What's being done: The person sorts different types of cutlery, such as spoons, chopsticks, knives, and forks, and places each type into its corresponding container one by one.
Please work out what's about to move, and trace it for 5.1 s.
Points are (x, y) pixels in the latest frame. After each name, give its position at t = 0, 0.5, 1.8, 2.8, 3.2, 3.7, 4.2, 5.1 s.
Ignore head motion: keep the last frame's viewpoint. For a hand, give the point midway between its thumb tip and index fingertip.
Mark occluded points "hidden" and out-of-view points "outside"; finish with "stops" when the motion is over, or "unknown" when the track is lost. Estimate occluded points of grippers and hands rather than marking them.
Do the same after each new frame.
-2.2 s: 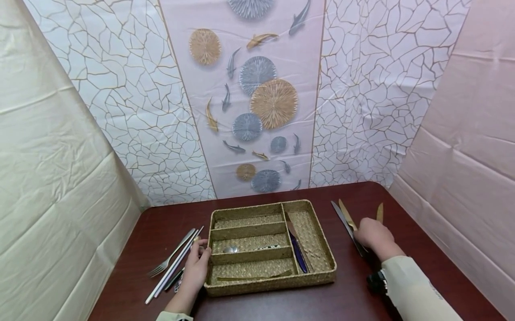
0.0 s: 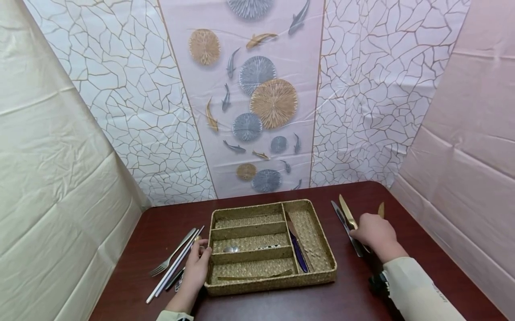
gold table knife: (353, 223) (345, 224) (309, 227) (300, 236) (300, 237) (300, 238) (301, 238) (304, 241)
right hand: (360, 233) (351, 231) (322, 235) (309, 243) (308, 242) (309, 242) (311, 239) (351, 231)

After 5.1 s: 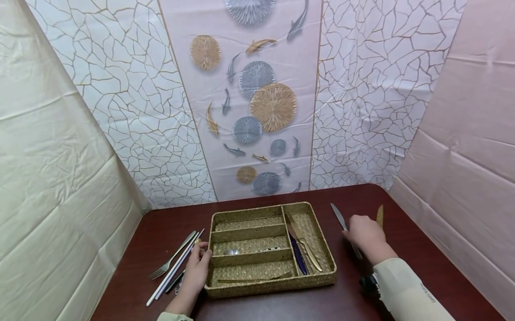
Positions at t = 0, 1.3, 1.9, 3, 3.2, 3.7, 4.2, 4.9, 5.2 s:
silver table knife: (346, 229) (344, 236) (342, 235) (326, 225) (320, 225) (309, 231) (308, 233) (306, 238) (304, 240)
right hand: (351, 233) (352, 244) (349, 240) (338, 234) (333, 234) (321, 238) (319, 239) (315, 245) (313, 244)

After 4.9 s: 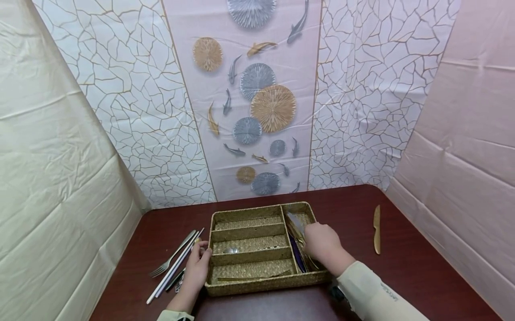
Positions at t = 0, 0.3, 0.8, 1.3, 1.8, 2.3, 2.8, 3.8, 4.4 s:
right hand: (314, 243) (312, 242) (310, 243) (310, 243) (311, 245) (321, 230) (355, 227) (379, 239) (379, 243)

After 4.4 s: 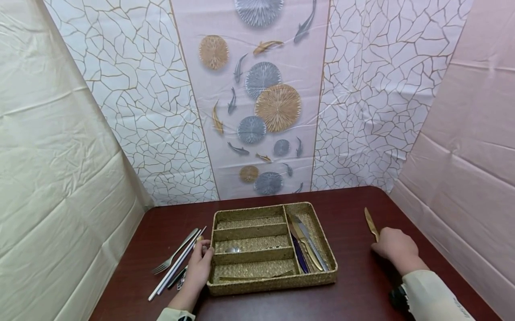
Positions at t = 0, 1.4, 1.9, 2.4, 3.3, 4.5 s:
gold table knife: (376, 234) (351, 232) (330, 229) (307, 232) (303, 239) (305, 240)
right hand: (382, 246) (357, 244) (342, 243) (320, 245) (313, 247) (312, 243)

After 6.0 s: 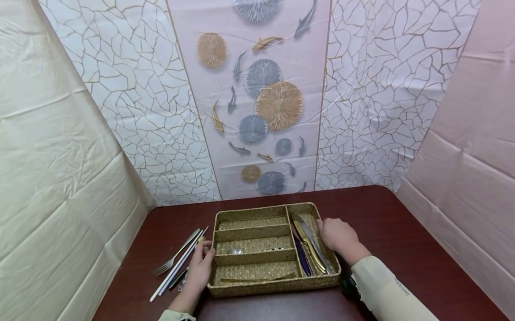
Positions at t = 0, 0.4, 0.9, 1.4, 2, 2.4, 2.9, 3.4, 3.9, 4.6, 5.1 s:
lavender chopstick: (183, 260) (183, 260) (183, 260) (183, 260) (181, 246) (182, 242) (180, 224) (200, 190) (229, 189) (246, 207) (251, 213)
left hand: (219, 243) (219, 243) (219, 243) (202, 243) (193, 254) (190, 255) (190, 234) (213, 204) (236, 205) (250, 220) (252, 222)

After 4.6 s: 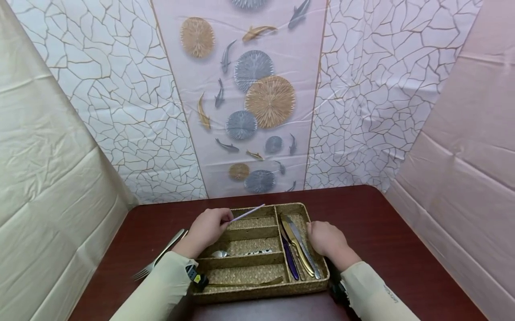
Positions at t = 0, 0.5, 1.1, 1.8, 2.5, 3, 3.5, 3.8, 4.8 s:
left hand: (237, 222) (240, 224) (241, 224) (242, 227) (242, 228) (208, 221) unknown

